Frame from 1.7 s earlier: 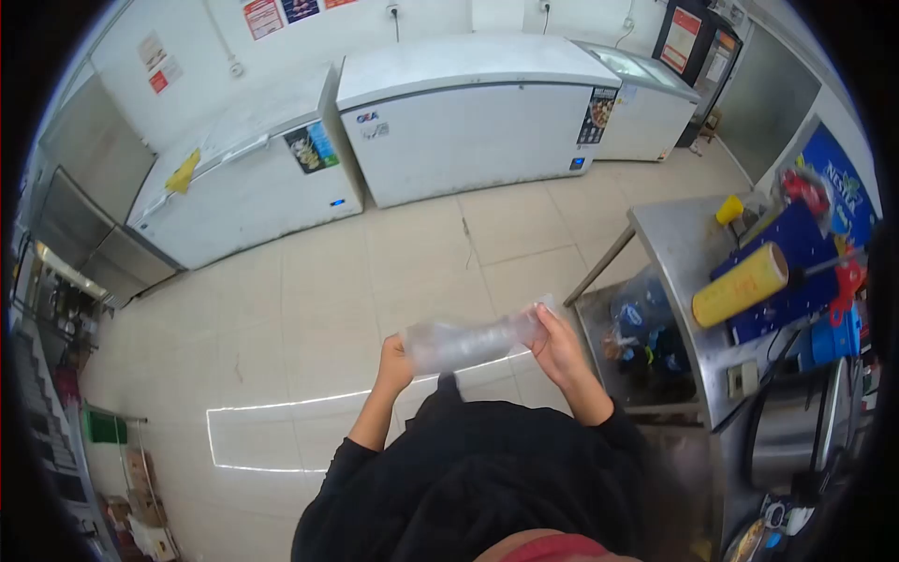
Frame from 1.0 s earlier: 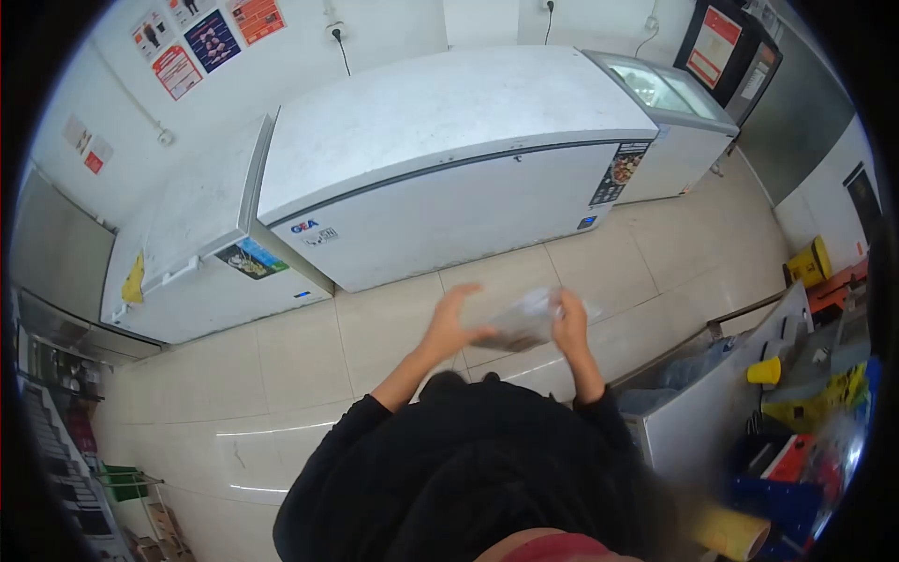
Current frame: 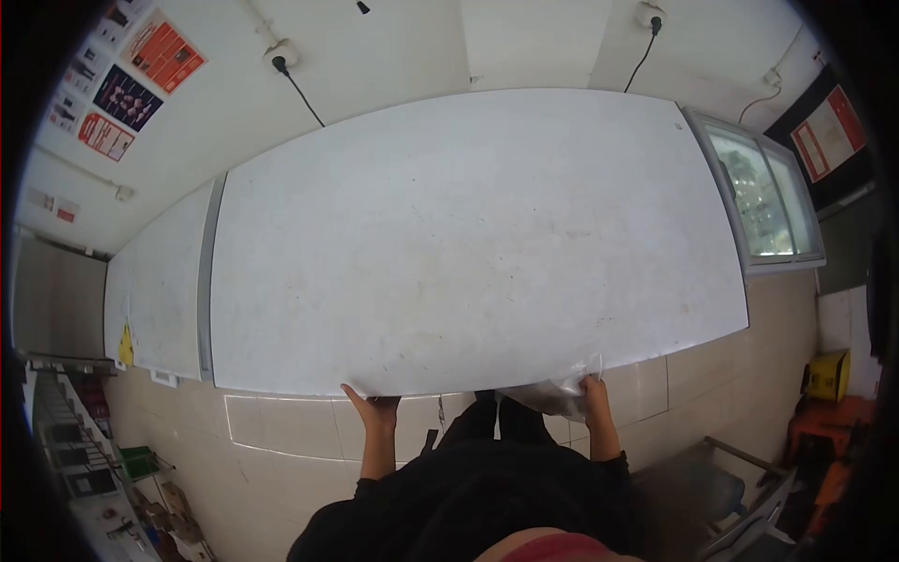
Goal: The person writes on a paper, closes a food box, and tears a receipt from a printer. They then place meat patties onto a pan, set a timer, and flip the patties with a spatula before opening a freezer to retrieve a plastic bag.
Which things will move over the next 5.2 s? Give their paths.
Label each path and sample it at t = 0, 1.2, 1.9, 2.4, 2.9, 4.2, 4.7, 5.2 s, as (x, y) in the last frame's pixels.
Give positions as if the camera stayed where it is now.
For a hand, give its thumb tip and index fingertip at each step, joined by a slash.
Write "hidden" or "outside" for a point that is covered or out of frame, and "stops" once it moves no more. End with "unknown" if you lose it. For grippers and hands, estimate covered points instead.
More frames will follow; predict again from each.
clear plastic bag of food: (551, 396) (610, 391) (657, 241) hidden hidden hidden hidden hidden
large white chest freezer lid: (471, 242) (511, 142) (561, 156) (454, 266) (288, 380) hidden hidden hidden
left hand: (339, 385)/(375, 371) (177, 326)/(214, 305) (472, 269)/(380, 173) (478, 461)/(415, 428) outside outside outside unknown
right hand: (580, 381)/(576, 375) (653, 387)/(647, 333) (672, 277)/(669, 260) (549, 428)/(537, 418) (462, 488)/(456, 479) outside outside outside

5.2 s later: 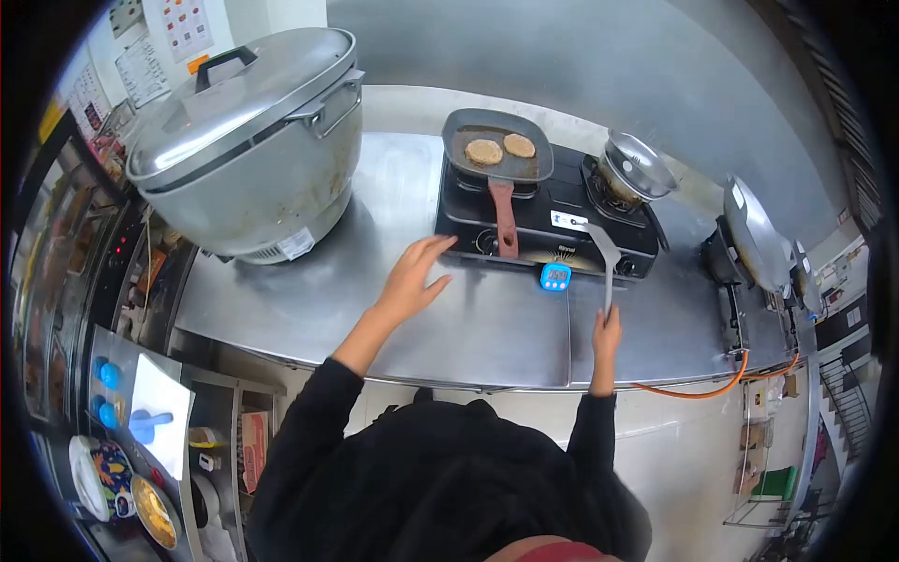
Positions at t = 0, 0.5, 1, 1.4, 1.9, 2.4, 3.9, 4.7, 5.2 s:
gray spatula: (610, 264) (518, 165) (507, 140) (511, 132) (509, 132) (506, 128) (530, 148) (549, 136) (558, 133)
round meat patty: (483, 150) (480, 147) (474, 133) (475, 128) (469, 128) stops
left hand: (448, 281)/(452, 243) (509, 232)/(513, 212) (498, 229)/(510, 207) (498, 228)/(510, 206) (498, 228)/(509, 207) (497, 229)/(510, 207) (499, 228)/(510, 207) (501, 226)/(512, 205) (505, 202)/(514, 178)
right hand: (600, 309)/(610, 299) (545, 202)/(539, 178) (527, 162)/(517, 147) (528, 152)/(519, 135) (520, 149)/(513, 133) (523, 149)/(514, 138) (546, 184)/(544, 165) (557, 152)/(557, 141) (570, 150)/(570, 141)

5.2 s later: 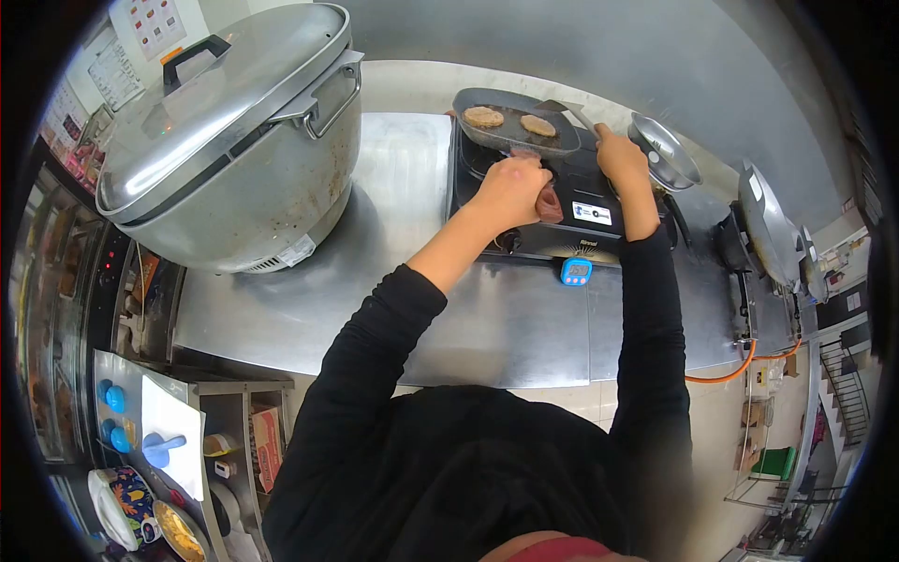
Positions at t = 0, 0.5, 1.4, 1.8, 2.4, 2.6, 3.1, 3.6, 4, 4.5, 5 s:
gray spatula: (587, 122) (594, 123) (566, 123) (524, 129) (524, 119) (526, 120) (603, 173) (562, 142) (562, 143) (568, 146) (556, 144)
left hand: (535, 206)/(545, 178) (530, 221)/(542, 199) (528, 232)/(539, 210) stops
right hand: (602, 143)/(601, 132) (609, 151)/(606, 135) (582, 147)/(574, 136) (552, 157)/(541, 138) (547, 142)/(535, 125) (548, 147)/(537, 132) (605, 205)/(610, 182) (577, 171)/(569, 151) (582, 177)/(573, 155) (589, 184)/(581, 161) (578, 180)/(568, 158)

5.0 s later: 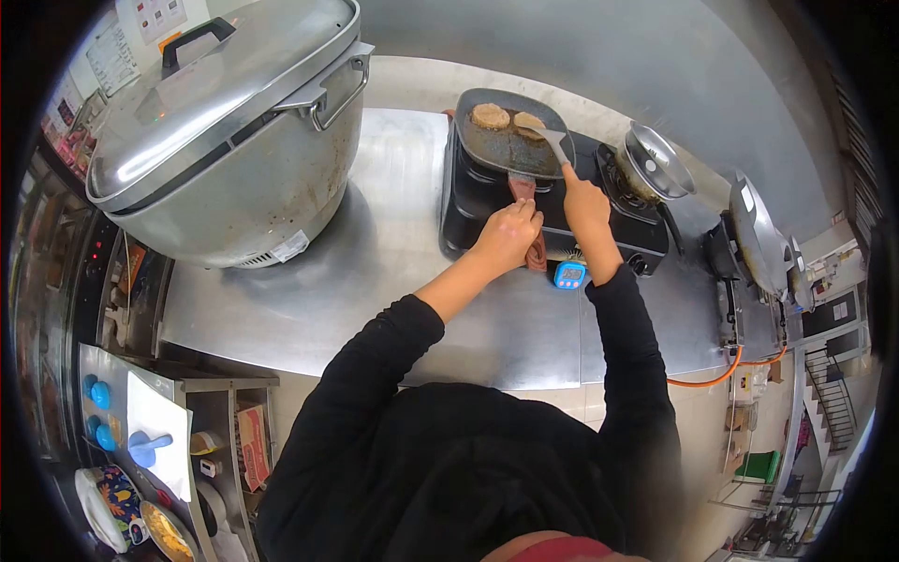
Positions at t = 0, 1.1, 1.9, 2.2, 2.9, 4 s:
gray spatula: (558, 149) (574, 159) (572, 152) (570, 146) (535, 122) (528, 132)
square grill pan with brown handle: (514, 139) (537, 144) (541, 148) (544, 148) (529, 142) (506, 138)
right hand: (577, 185)/(569, 163) (585, 190)/(577, 168) (591, 188)/(581, 166) (585, 178)/(575, 159) (553, 152)/(544, 137) (552, 168)/(539, 144)

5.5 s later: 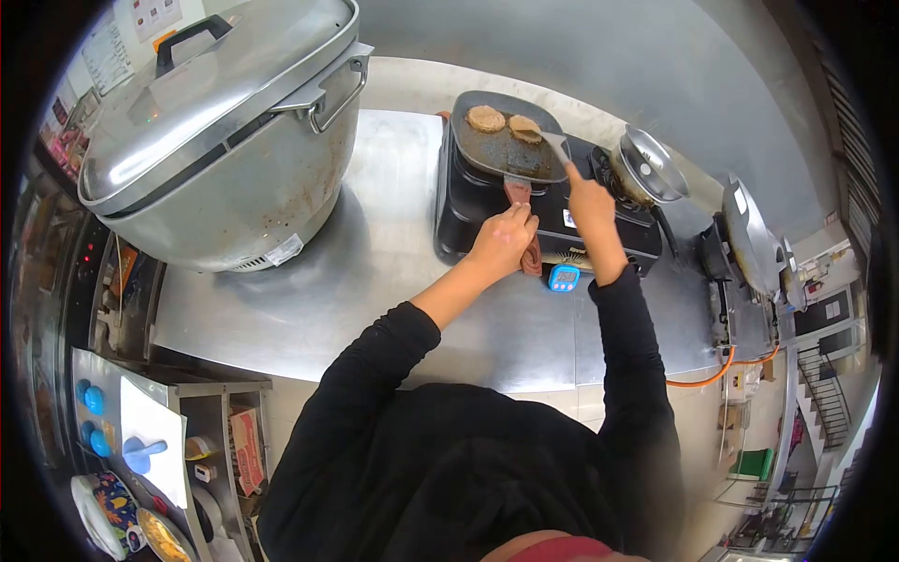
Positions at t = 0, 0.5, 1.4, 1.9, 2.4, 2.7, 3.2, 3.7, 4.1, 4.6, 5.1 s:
gray spatula: (559, 150) (564, 157) (554, 151) (556, 143) (535, 122) (514, 127) (518, 125) (511, 136) (519, 132) (516, 146) (551, 157)
right hand: (581, 189)/(572, 166) (582, 198)/(573, 172) (570, 186)/(562, 167) (568, 170)/(562, 154) (553, 153)/(545, 137) (529, 154)/(519, 140) (537, 156)/(525, 134) (539, 173)/(525, 149) (543, 171)/(531, 148) (544, 187)/(532, 162) (570, 195)/(563, 174)

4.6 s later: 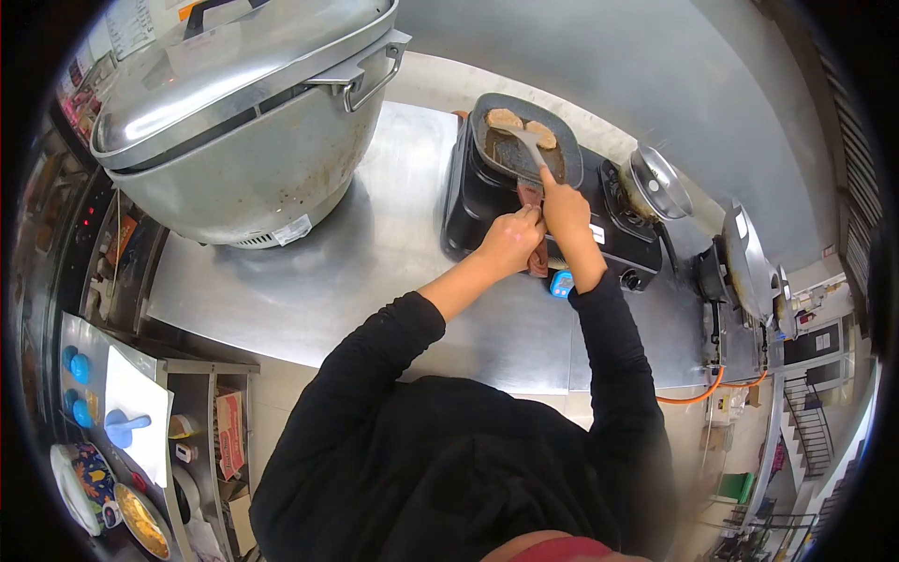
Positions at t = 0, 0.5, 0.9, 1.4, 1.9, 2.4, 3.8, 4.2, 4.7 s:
gray spatula: (534, 150) (567, 164) (571, 171) (584, 162) (574, 159) (567, 157) (543, 123) (542, 132) (587, 145)
square grill pan with brown handle: (525, 146) (528, 146) (533, 145) (544, 149) (547, 149) (545, 149) (534, 145) stops
right hand: (557, 192)/(548, 167) (581, 203)/(576, 182) (584, 208)/(580, 186) (593, 198)/(590, 176) (581, 192)/(577, 175) (571, 186)/(568, 173) (554, 151)/(546, 136) (551, 159)/(543, 149) (589, 201)/(596, 169)

